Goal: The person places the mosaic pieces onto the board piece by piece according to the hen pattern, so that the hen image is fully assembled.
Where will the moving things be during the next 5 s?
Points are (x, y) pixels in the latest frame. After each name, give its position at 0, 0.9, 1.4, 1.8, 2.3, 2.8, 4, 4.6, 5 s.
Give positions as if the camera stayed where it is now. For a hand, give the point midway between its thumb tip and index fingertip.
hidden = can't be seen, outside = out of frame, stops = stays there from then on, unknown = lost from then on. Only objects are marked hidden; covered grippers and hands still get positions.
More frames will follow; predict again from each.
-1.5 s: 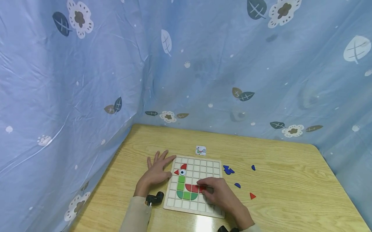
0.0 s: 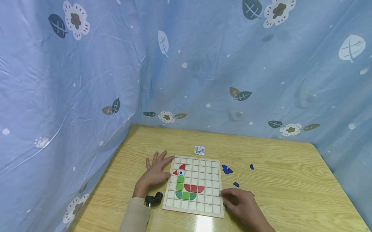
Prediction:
blue semicircle mosaic piece: (225, 206) (238, 208) (238, 206) (236, 202) (210, 184) (200, 183) stops
right hand: (223, 200) (238, 206) (237, 208) (235, 203) (210, 185) (199, 185) (236, 186) (241, 190) (237, 187)

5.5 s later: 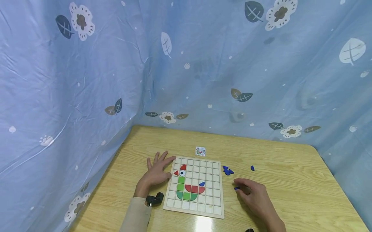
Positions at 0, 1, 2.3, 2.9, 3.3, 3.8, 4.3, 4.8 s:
blue semicircle mosaic piece: (237, 188) (213, 177) (209, 177) stops
blue semicircle mosaic piece: (252, 168) (252, 168) hidden (253, 165) (252, 165) (247, 167) (219, 177) (209, 184)
right hand: (237, 188) (213, 179) (242, 170) (254, 165) (252, 165) (248, 167) (220, 179) (208, 186)

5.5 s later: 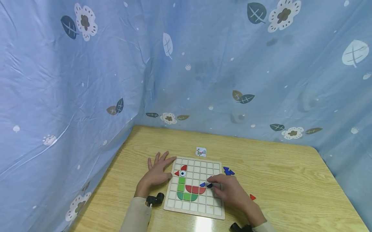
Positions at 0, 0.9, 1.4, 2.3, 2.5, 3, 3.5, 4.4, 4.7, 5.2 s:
blue semicircle mosaic piece: (232, 173) (232, 173) (232, 173) (229, 175) (222, 181) (212, 191) stops
right hand: (212, 186) (244, 179) (235, 173) (229, 178) (223, 183) (210, 194) (208, 198) (211, 193) (227, 186) (233, 179)

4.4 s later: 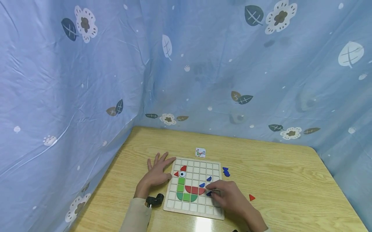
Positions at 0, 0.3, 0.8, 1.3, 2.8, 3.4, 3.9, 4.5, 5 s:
blue semicircle mosaic piece: (227, 175) (227, 175) (227, 175) (227, 175) (217, 176) (216, 178) stops
right hand: (211, 193) (226, 186) (233, 179) (228, 175) (215, 177) (215, 179) (215, 178) (225, 177) (241, 179)

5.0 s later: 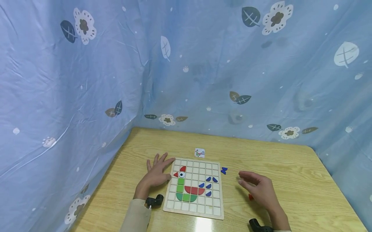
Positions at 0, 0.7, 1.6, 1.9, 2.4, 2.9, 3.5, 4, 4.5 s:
blue semicircle mosaic piece: (225, 169) (225, 169) (231, 171) (235, 177) (221, 184) (215, 185) stops
right hand: (240, 179) (230, 170) (231, 172) (235, 177) (221, 184) (215, 186) (216, 186) (232, 179) (224, 176)

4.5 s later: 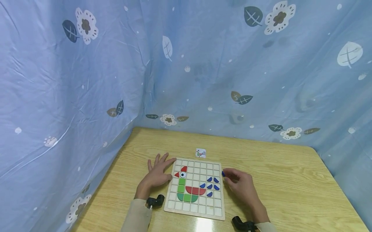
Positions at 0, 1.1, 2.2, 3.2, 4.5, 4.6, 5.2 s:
blue semicircle mosaic piece: (224, 174) (228, 177) (229, 178) (217, 194) stops
right hand: (225, 176) (230, 181) (229, 178) (217, 194) (249, 192) (252, 195) (254, 201)

